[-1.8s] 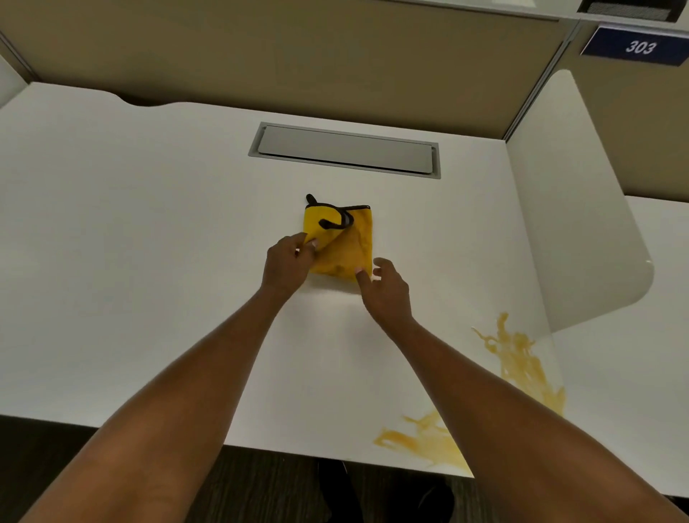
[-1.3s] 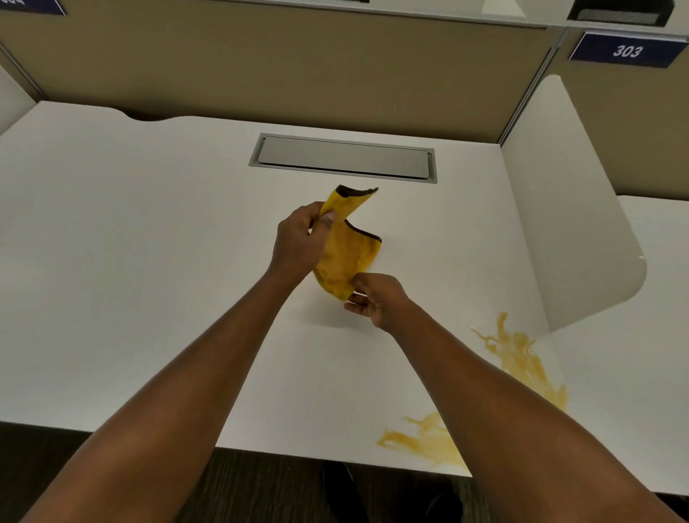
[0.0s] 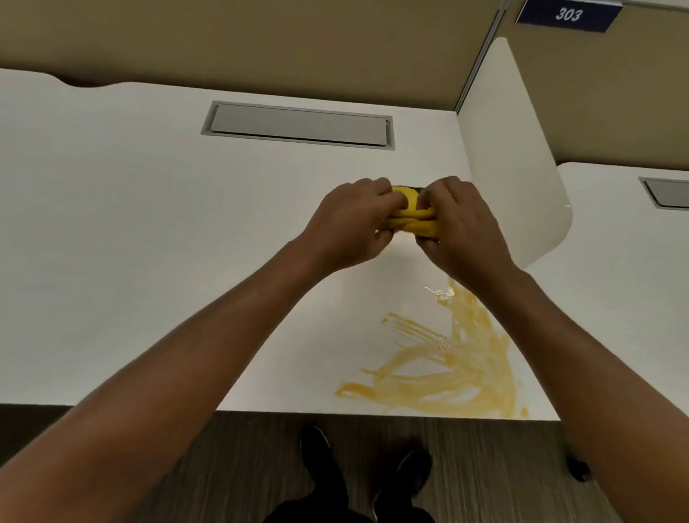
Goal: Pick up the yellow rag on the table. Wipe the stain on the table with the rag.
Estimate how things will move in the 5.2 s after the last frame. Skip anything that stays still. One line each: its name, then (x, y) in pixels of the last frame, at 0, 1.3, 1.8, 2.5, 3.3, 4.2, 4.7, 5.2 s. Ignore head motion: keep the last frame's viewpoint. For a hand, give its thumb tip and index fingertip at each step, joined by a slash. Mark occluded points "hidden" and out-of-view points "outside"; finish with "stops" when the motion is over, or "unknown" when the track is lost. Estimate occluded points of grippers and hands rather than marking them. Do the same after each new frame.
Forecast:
yellow rag with black trim: (410, 213) (312, 282) (406, 261) (428, 301) (414, 357) (451, 253) (415, 352) (419, 271)
left hand: (393, 246)/(394, 227) (264, 310)/(249, 286) (295, 329)/(282, 310) (300, 331)/(292, 313) stops
right hand: (414, 247)/(421, 225) (291, 302)/(278, 278) (381, 267)/(380, 243) (404, 305)/(403, 280) (400, 382)/(381, 352) (425, 243)/(434, 224) (392, 366)/(376, 337) (392, 275)/(395, 252)

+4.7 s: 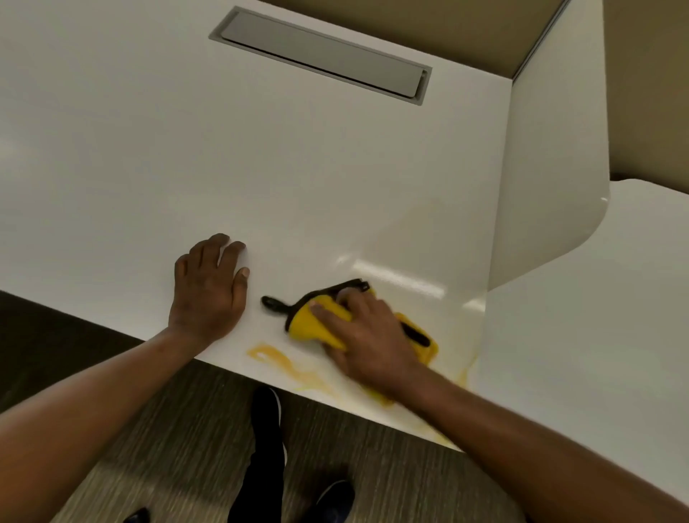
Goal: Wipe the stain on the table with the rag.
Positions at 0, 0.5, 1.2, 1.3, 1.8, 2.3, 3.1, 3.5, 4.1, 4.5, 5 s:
yellow rag with black trim: (358, 334) (399, 246) (325, 362) (289, 360) (452, 382) (391, 400) (463, 335) (395, 379) (412, 215) (369, 366) (457, 231)
right hand: (323, 341)/(317, 303) (363, 240)/(376, 216) (277, 347)/(301, 303) (241, 352)/(265, 308) (420, 355)/(433, 320) (366, 377)/(381, 337) (435, 307)/(468, 287) (354, 358)/(369, 313) (372, 210)/(387, 181) (339, 355)/(331, 312) (429, 218)/(443, 192)

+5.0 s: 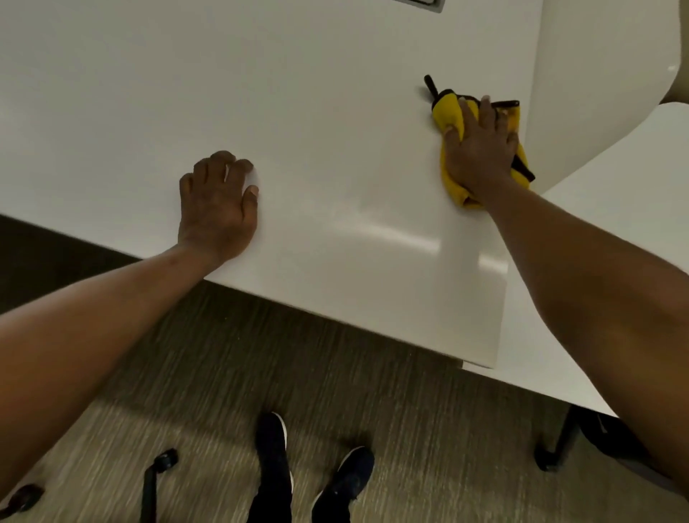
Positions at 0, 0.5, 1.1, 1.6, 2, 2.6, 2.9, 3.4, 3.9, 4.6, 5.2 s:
yellow rag with black trim: (482, 149) (457, 287) (304, 298) (308, 299) (435, 345) (250, 275) (349, 309) (527, 367) (514, 407) (493, 259) (484, 338)
left hand: (248, 193)/(242, 170) (240, 191)/(237, 185) (159, 210)/(156, 187) (153, 209)/(147, 184) (154, 211)/(152, 189) (151, 211)/(155, 197) (200, 217)/(188, 193) (374, 292)/(361, 252) (455, 310)/(437, 271) (452, 302)/(438, 259) (440, 299)/(440, 258)
right hand: (452, 133)/(467, 105) (414, 272)/(425, 231) (285, 318)/(232, 289) (282, 320)/(232, 293) (417, 347)/(359, 331) (217, 301)/(173, 273) (331, 331)/(283, 310) (498, 372)/(449, 362) (521, 373)/(566, 343) (529, 214)/(502, 226) (494, 300)/(533, 280)

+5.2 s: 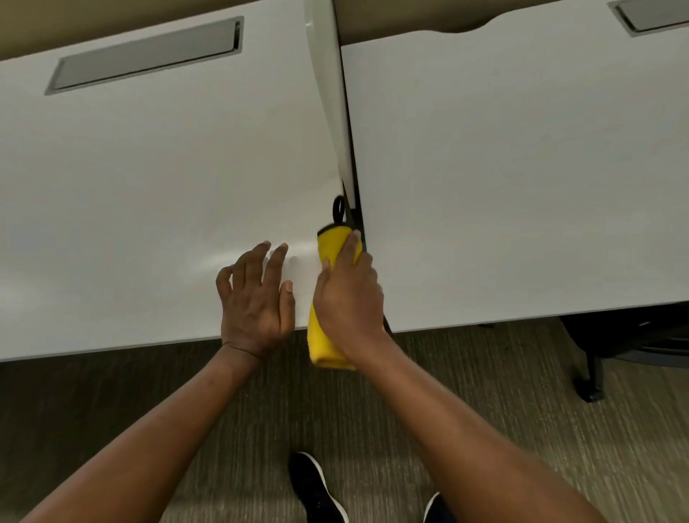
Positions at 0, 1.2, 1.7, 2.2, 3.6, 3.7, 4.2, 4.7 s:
yellow rag with black trim: (338, 298) (347, 376) (316, 257) (152, 268) (116, 257) (111, 284) (218, 157) (195, 282)
left hand: (285, 281)/(276, 247) (279, 286)/(271, 245) (84, 288)/(72, 270) (78, 294)/(77, 267) (54, 284)/(33, 259) (54, 285)/(39, 261) (84, 285)/(75, 270) (79, 286)/(74, 271)
right hand: (327, 261)/(361, 229) (347, 318)/(360, 313) (275, 239)/(282, 205) (112, 277)/(114, 243) (75, 264)/(74, 234) (76, 302)/(70, 274) (185, 157)/(191, 131) (176, 279)/(161, 247)

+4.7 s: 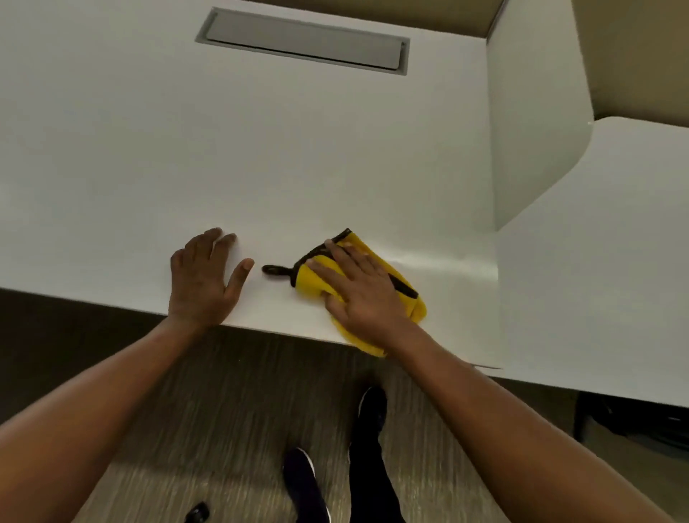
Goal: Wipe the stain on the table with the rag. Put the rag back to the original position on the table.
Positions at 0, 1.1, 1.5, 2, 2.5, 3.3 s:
yellow rag with black trim: (358, 291) (344, 373) (284, 399) (359, 348) (408, 296) (272, 142)
left hand: (245, 262)/(228, 241) (300, 348)/(309, 355) (276, 361)/(287, 358) (346, 292)/(341, 295) (414, 252)/(400, 252) (255, 126)/(230, 108)
right hand: (342, 283)/(332, 249) (320, 357)/(338, 316) (305, 343)/(323, 314) (389, 331)/(401, 327) (451, 288)/(428, 291) (292, 137)/(325, 129)

